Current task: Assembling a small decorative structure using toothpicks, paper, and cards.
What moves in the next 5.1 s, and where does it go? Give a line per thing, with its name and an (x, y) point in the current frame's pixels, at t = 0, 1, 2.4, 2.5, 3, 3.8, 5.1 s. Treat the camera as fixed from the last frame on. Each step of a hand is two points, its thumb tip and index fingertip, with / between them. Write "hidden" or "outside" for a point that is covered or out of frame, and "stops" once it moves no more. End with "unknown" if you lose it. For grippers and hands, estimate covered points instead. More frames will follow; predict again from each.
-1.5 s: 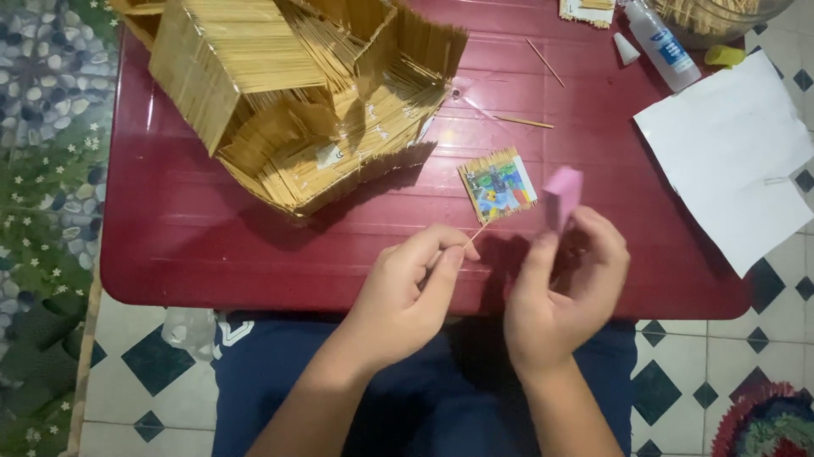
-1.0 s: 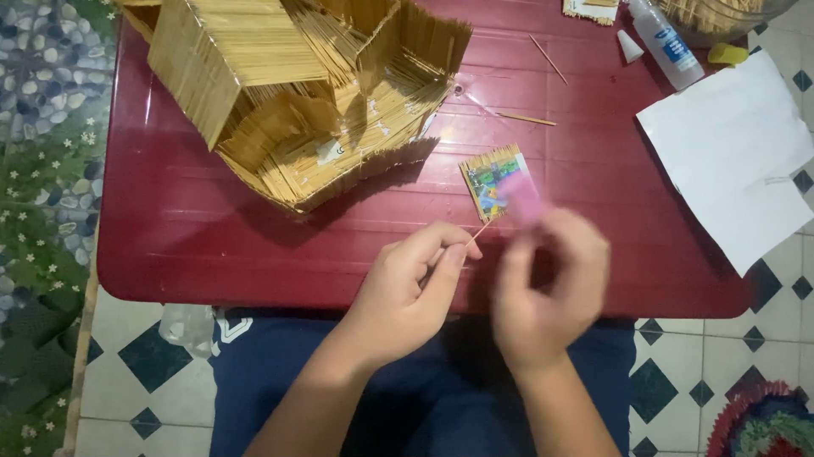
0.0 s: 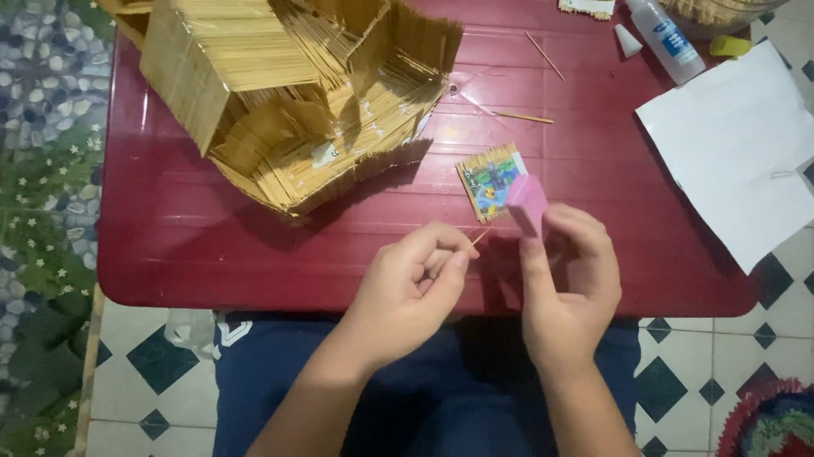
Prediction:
pink sanding block: (527, 206) (467, 235) (508, 207) (526, 196) (505, 211) (476, 238) (513, 200)
right hand: (527, 233)/(544, 215) (493, 253)/(497, 246) (513, 237)/(532, 216) (528, 228)/(556, 207) (514, 234)/(536, 213) (496, 251)/(506, 229) (521, 230)/(542, 202)

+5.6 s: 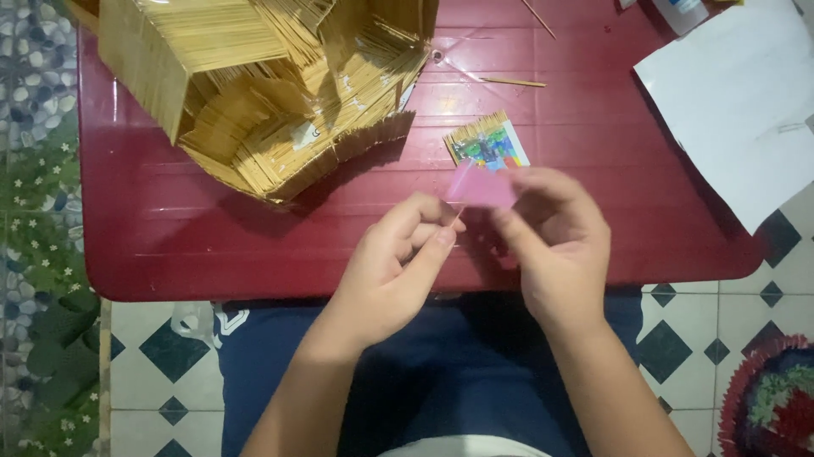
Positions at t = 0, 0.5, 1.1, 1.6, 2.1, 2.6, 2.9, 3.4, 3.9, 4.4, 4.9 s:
pink sanding block: (481, 187) (470, 208) (466, 213) (512, 192) (485, 188) (464, 211) (468, 220) (496, 197) (485, 190) (467, 205) (504, 173)
left hand: (449, 233)/(457, 232) (456, 231)/(468, 226) (456, 234)/(468, 229) (450, 236)/(457, 239) (452, 233)/(454, 239) (455, 234)/(471, 219) (458, 234)/(469, 231) (456, 235)/(467, 235) (454, 237)/(461, 241) (454, 235)/(477, 203) (450, 235)/(453, 249)
right hand: (497, 209)/(516, 183) (493, 224)/(506, 196) (489, 223)/(501, 200) (512, 213)/(545, 187) (501, 209)/(521, 184) (481, 223)/(495, 198) (484, 231)/(499, 207) (503, 223)/(523, 186) (499, 217)/(516, 186) (484, 227)/(496, 198) (516, 209)/(531, 176)

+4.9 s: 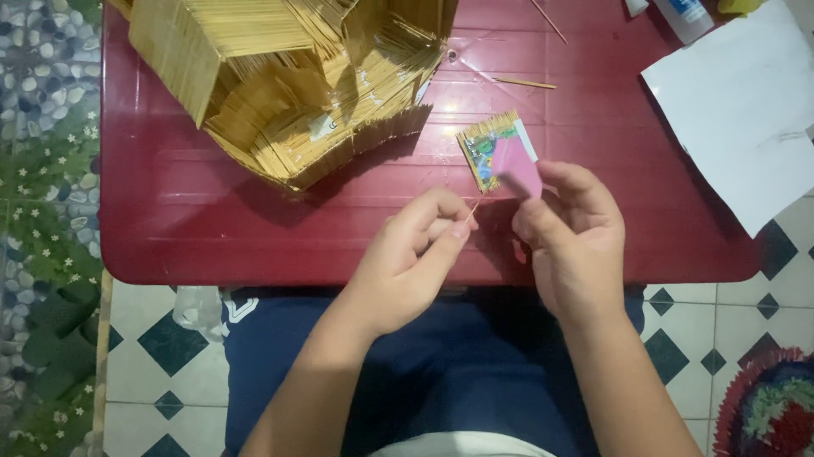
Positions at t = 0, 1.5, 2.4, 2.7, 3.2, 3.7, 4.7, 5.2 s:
pink sanding block: (516, 169) (510, 173) (518, 165) (531, 158) (506, 169) (496, 188) (528, 155) (492, 181)
left hand: (465, 226)/(467, 239) (466, 229)/(466, 236) (468, 226)/(469, 237) (467, 224)/(468, 238) (467, 225)/(470, 239) (473, 233)/(482, 223) (468, 228)/(464, 235) (469, 227)/(469, 228)
right hand: (526, 204)/(542, 173) (524, 205)/(538, 176) (526, 198)/(547, 169) (534, 192)/(558, 165) (521, 197)/(540, 173) (515, 214)/(528, 186) (541, 186)/(562, 167) (514, 205)/(527, 181)

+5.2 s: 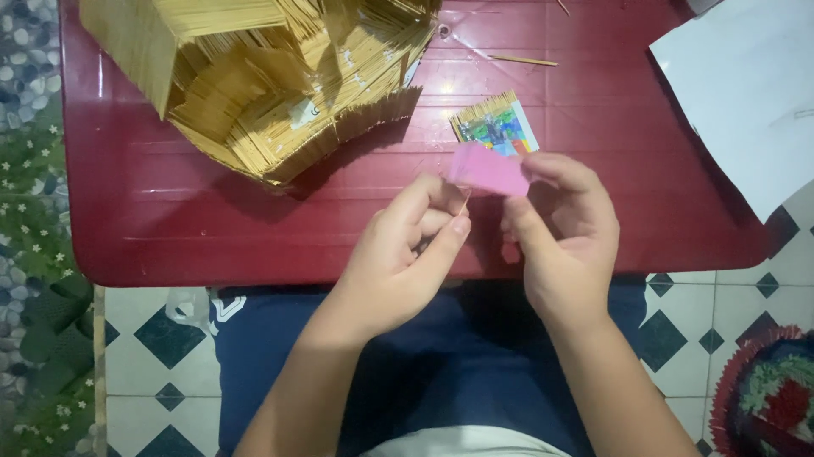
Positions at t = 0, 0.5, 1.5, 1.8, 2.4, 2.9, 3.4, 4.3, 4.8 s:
pink sanding block: (488, 170) (484, 159) (485, 139) (486, 133) (520, 228) (562, 213) (526, 213) (543, 190) (509, 223)
wooden toothpick: (463, 207) (452, 201) (370, 161) (413, 193) (486, 246) (508, 233) (496, 235) stops
left hand: (464, 222)/(464, 222) (460, 221)/(455, 234) (389, 188)/(391, 192) (402, 193)/(404, 196) (492, 264)/(487, 279) (489, 263)/(493, 278) (491, 261)/(483, 281) (484, 258)/(492, 271) (494, 256)/(500, 274)
right hand: (512, 196)/(526, 170) (500, 199)/(512, 177) (443, 173)/(417, 167) (523, 156)/(495, 106) (510, 239)/(554, 225) (549, 226)/(585, 209) (526, 226)/(550, 210) (539, 217)/(570, 192) (517, 235)/(537, 214)

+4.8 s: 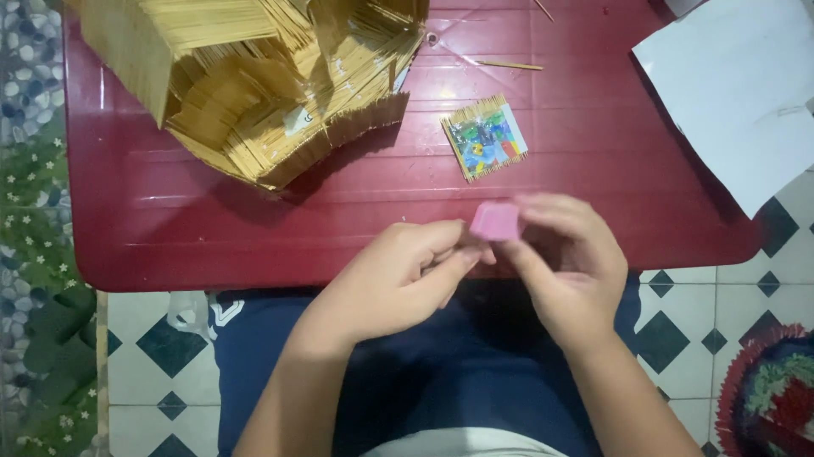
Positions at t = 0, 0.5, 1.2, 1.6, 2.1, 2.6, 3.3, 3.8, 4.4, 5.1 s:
pink sanding block: (496, 222) (523, 210) (509, 210) (538, 205) (549, 189) (552, 181) (515, 199) (496, 212) (526, 187) (483, 218)
left hand: (481, 254)/(488, 272) (478, 260)/(464, 276) (481, 259)/(467, 274) (478, 260)/(475, 269) (480, 260)/(479, 270) (476, 263)/(478, 271) (476, 257)/(488, 261) (479, 256)/(487, 262) (473, 251)/(488, 256) (477, 249)/(492, 249)
right hand: (505, 234)/(523, 213) (532, 235)/(553, 216) (520, 223)/(539, 216) (543, 225)/(570, 203) (552, 209)/(574, 191) (560, 209)/(571, 186) (534, 223)/(534, 204) (508, 243)/(524, 203) (535, 215)/(551, 181) (507, 239)/(516, 213)

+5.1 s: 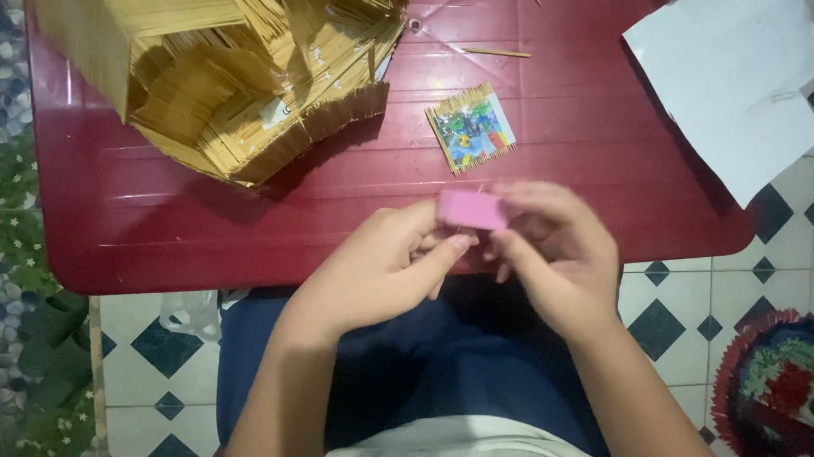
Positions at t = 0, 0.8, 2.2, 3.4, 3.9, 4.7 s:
pink sanding block: (472, 211) (493, 198) (486, 212) (557, 180) (548, 181) (481, 233)
wooden toothpick: (466, 219) (459, 223) (458, 234) (438, 223) (432, 236) hidden
left hand: (465, 244)/(481, 243) (468, 238)/(453, 258) (462, 249)/(474, 260) (446, 242)/(470, 217) (424, 244)/(465, 246) (461, 265)/(452, 287)
right hand: (497, 233)/(505, 206) (505, 227)/(513, 200) (503, 236)/(522, 208) (558, 212)/(574, 179) (550, 215)/(569, 181) (495, 266)/(528, 219)

